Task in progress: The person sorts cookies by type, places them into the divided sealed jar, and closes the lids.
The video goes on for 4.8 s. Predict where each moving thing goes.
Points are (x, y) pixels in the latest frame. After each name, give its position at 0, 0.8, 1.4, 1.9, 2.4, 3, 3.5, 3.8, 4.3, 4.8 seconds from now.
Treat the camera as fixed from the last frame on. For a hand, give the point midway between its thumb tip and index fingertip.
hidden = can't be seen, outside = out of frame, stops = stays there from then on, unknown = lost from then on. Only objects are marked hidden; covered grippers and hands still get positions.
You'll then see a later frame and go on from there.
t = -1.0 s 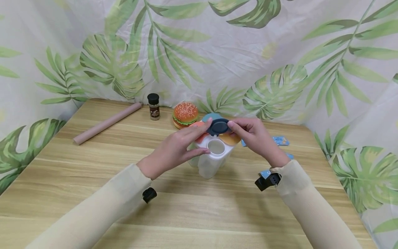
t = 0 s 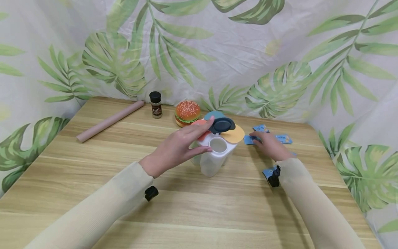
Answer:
blue cookie packet: (252, 140) (252, 141) (257, 144) (258, 136) (255, 121) (222, 136) (219, 143) (217, 145) (217, 148) hidden
right hand: (242, 137) (243, 136) (247, 139) (252, 132) (254, 117) (222, 135) (212, 141) (211, 145) (212, 149) (212, 149)

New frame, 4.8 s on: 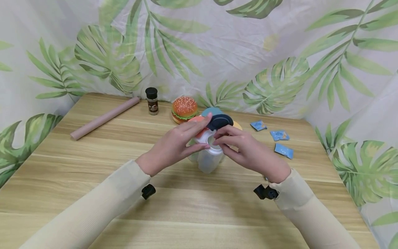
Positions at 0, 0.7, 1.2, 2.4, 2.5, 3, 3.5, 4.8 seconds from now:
blue cookie packet: (269, 172) (269, 172) (269, 172) (273, 170) (274, 171) (271, 165) (262, 146) (221, 134)
right hand: (210, 146) (229, 142) (254, 156) (262, 168) (262, 168) (262, 160) (256, 142) (218, 132)

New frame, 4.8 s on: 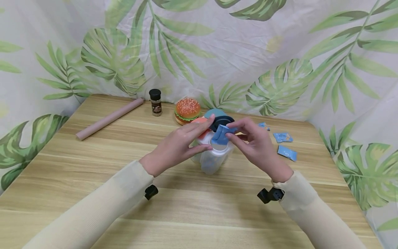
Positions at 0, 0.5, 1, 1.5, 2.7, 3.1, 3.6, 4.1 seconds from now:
blue cookie packet: (223, 135) (218, 143) (217, 146) stops
right hand: (221, 133) (215, 142) (216, 146) (216, 148) (271, 147) (275, 150) stops

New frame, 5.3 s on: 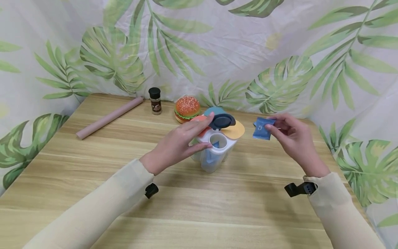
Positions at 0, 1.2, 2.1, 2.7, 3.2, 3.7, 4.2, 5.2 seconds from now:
blue cookie packet: (264, 129) (221, 137) (218, 143) (217, 144) hidden hidden hidden hidden
right hand: (258, 124) (216, 133) (211, 143) (210, 145) (211, 147) (222, 138) (261, 123) (274, 134)

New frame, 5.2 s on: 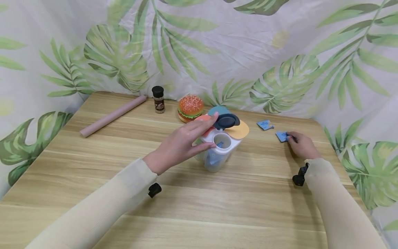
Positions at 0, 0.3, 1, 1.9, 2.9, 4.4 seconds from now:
blue cookie packet: (284, 137) (284, 141) (284, 142) (287, 141) (257, 123) (222, 145)
right hand: (278, 134) (276, 137) (279, 138) (281, 134) (254, 119) (215, 144)

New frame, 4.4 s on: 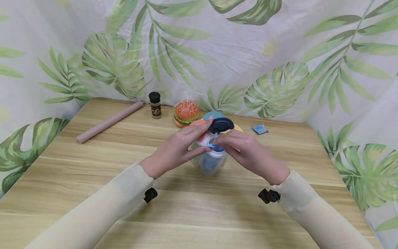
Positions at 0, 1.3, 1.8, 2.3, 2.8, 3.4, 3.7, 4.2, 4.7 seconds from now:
right hand: (211, 147) (246, 129) (257, 132) (254, 132) (252, 135) (255, 135) (256, 134) (258, 130) (254, 124)

